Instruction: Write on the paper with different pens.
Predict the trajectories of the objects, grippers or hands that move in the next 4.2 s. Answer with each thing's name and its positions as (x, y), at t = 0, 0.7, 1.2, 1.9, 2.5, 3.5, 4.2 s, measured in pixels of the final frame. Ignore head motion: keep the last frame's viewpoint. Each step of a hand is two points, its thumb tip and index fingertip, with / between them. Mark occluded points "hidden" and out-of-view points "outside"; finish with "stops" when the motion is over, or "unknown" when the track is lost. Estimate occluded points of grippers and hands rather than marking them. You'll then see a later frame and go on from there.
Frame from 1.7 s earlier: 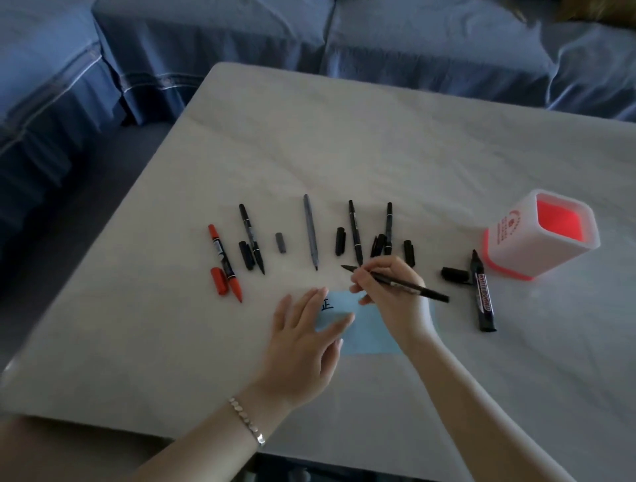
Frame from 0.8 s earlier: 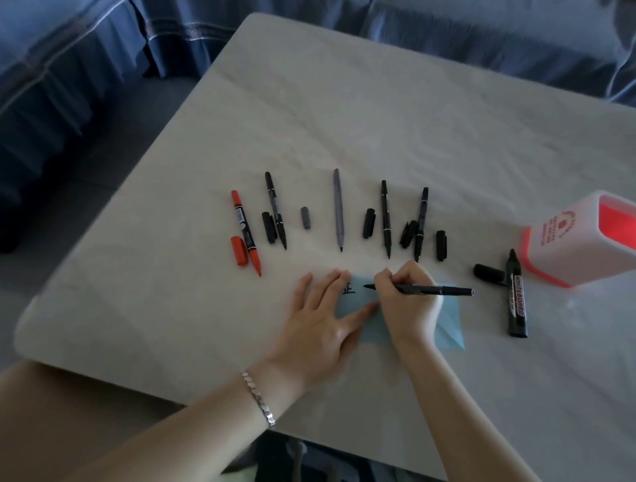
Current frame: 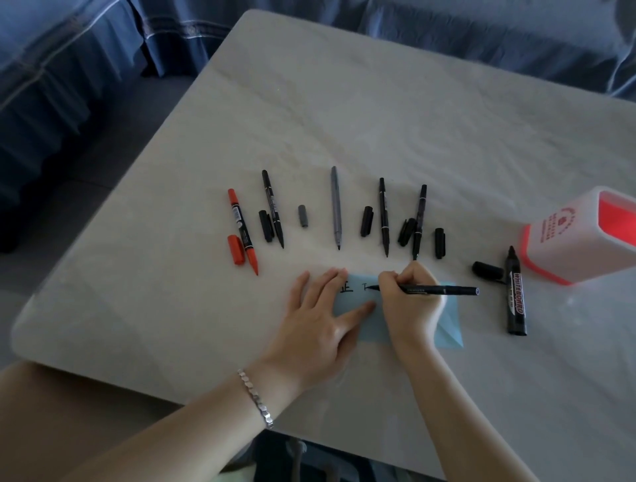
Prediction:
black twin-tip marker: (423, 289) (427, 290) (509, 239) (459, 228) (464, 234) stops
black twin-tip marker: (419, 223) (419, 223) (419, 223) (419, 223) (513, 240) (439, 289) (440, 290)
left hand: (354, 321)/(367, 303) (353, 323)/(365, 305) (353, 323)/(364, 304) (354, 326)/(366, 307) (349, 326)/(360, 307) (364, 335)/(374, 304) (364, 333)/(373, 304)
right hand: (388, 273)/(403, 292) (391, 278)/(407, 296) (476, 221)/(484, 251) (421, 237)/(430, 253) (452, 241)/(460, 245) (401, 269)/(413, 291) (403, 277)/(418, 296)

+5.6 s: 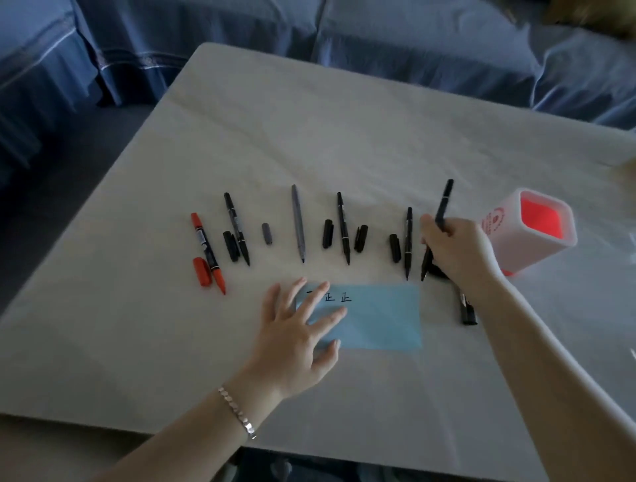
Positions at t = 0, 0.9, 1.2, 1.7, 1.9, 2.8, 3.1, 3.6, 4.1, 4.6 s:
black twin-tip marker: (437, 229) (378, 237) stops
black twin-tip marker: (344, 228) (344, 227) (358, 218) (427, 290) (419, 292) (418, 296) (416, 294) (417, 295) (418, 295) (423, 297)
left hand: (335, 341)/(339, 314) (334, 343)/(340, 315) (334, 344)/(340, 315) (339, 342)/(336, 314) (353, 342)/(350, 318) (357, 341)/(359, 316) stops
right hand: (421, 213)/(419, 243) (346, 230)/(361, 240) (351, 230)/(369, 241) (393, 276)/(395, 278) (387, 276)/(384, 274) (382, 277)/(392, 298) (380, 275)/(391, 296) (382, 281)/(394, 300) (383, 280)/(394, 299) (388, 287)/(401, 302)

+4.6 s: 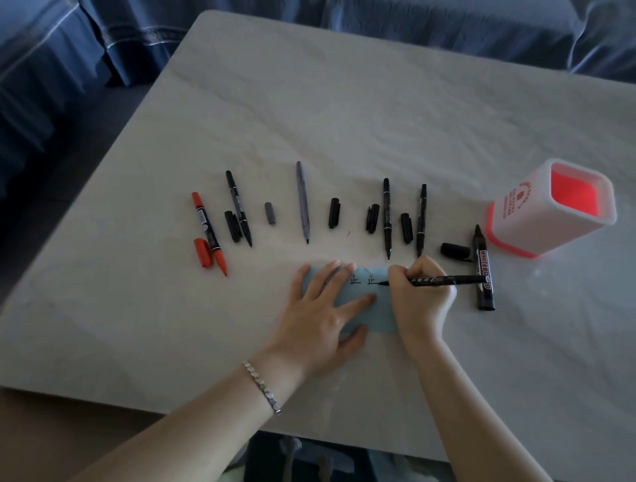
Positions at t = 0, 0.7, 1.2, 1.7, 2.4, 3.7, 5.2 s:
black twin-tip marker: (432, 281) (432, 244) (348, 207) (336, 203) stops
gray pen: (303, 202) (303, 202) (303, 202) (302, 202) (405, 278) (414, 283) (453, 244)
light blue paper: (362, 299) (362, 299) (362, 299) (362, 299) (326, 303) stops
left hand: (363, 325)/(366, 299) (355, 336)/(357, 298) (341, 342)/(346, 306) (320, 334)/(328, 301) (353, 333)/(353, 304) (349, 329)/(351, 309) (355, 344)/(355, 302)
right hand: (397, 269)/(410, 286) (411, 220)/(419, 250) (343, 195)/(362, 211) (299, 203)/(311, 203) (360, 256)/(362, 256) (372, 270)/(383, 287) (430, 212)/(411, 247)

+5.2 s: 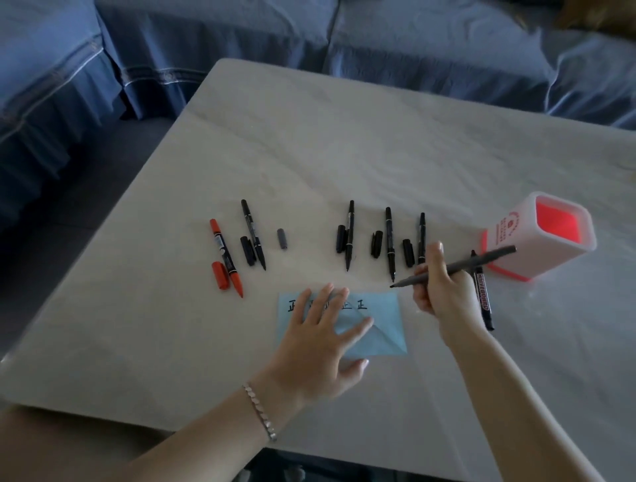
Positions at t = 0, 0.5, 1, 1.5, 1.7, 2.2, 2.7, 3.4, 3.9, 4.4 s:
gray pen: (453, 267) (348, 209) (312, 236) stops
black twin-tip marker: (254, 235) (254, 235) (254, 235) (254, 235) (252, 233) (352, 186) (452, 295) (423, 301) stops
left hand: (364, 362)/(363, 322) (331, 356)/(335, 309) (332, 357)/(337, 318) (331, 356)/(334, 315) (331, 356)/(336, 316) (329, 357)/(335, 318) (367, 333)/(364, 314) (369, 341)/(381, 315) (370, 341)/(382, 317) (369, 342)/(378, 320)
right hand: (431, 238)/(415, 270) (326, 219)/(339, 236) (294, 224)/(311, 222) (258, 245)/(268, 245) (274, 246)/(272, 251) (323, 212)/(329, 213) (411, 276)/(410, 278) (389, 284)/(397, 306) (391, 284)/(402, 308) (391, 290)/(403, 309)

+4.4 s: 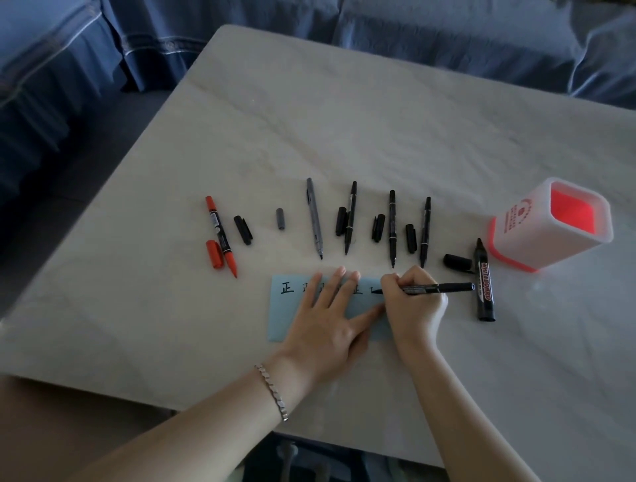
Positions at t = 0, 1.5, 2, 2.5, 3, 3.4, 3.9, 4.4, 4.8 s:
black twin-tip marker: (423, 289) (437, 246) (300, 195) (275, 217) stops
red twin-tip marker: (222, 237) (222, 237) (222, 237) (222, 237) (222, 238) (387, 213) (380, 307) (350, 300) (344, 301)
left hand: (365, 328)/(375, 306) (314, 328)/(312, 261) (303, 326)/(291, 276) (305, 332)/(292, 286) (300, 333)/(291, 289) (295, 333)/(285, 290) (295, 329)/(280, 287) (289, 332)/(294, 326) (289, 341)/(294, 329)
right hand: (390, 275)/(401, 296) (401, 239)/(411, 249) (290, 208)/(301, 218) (261, 217)/(272, 215) (222, 236)/(235, 232) (356, 210)/(367, 216) (345, 276)/(336, 276) (316, 275)/(320, 305) (308, 280)/(316, 307)

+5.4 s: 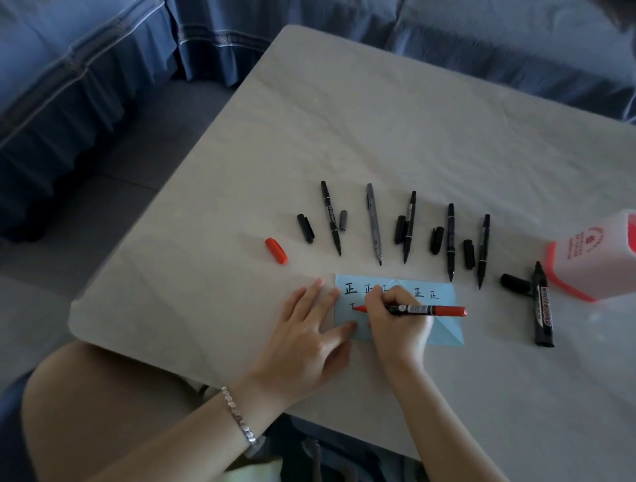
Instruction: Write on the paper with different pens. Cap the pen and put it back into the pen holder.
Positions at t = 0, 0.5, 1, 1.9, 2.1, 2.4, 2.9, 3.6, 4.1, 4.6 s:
red twin-tip marker: (410, 310) (407, 309) (425, 312) (499, 308) (519, 303) (555, 301) (515, 316) (539, 332) (491, 267) outside
red marker cap: (276, 250) (276, 250) (276, 250) (306, 254) (361, 269) (406, 285) (424, 311) (461, 332) (449, 267) outside
left hand: (346, 341)/(349, 330) (348, 340)/(349, 328) (347, 339)/(349, 328) (317, 254)/(314, 249) (369, 274)/(380, 266) (420, 291)/(436, 285) (449, 321)/(469, 320) (504, 335)/(483, 362) (477, 261)/(457, 276) (512, 267)/(517, 257)
right hand: (375, 288)/(378, 312) (372, 287)/(377, 314) (389, 288)/(390, 315) (454, 271)/(455, 296) (480, 258)/(469, 280) (539, 253)/(516, 292) (489, 277)/(490, 321) (488, 295)/(506, 342) (532, 272)/(537, 272) outside

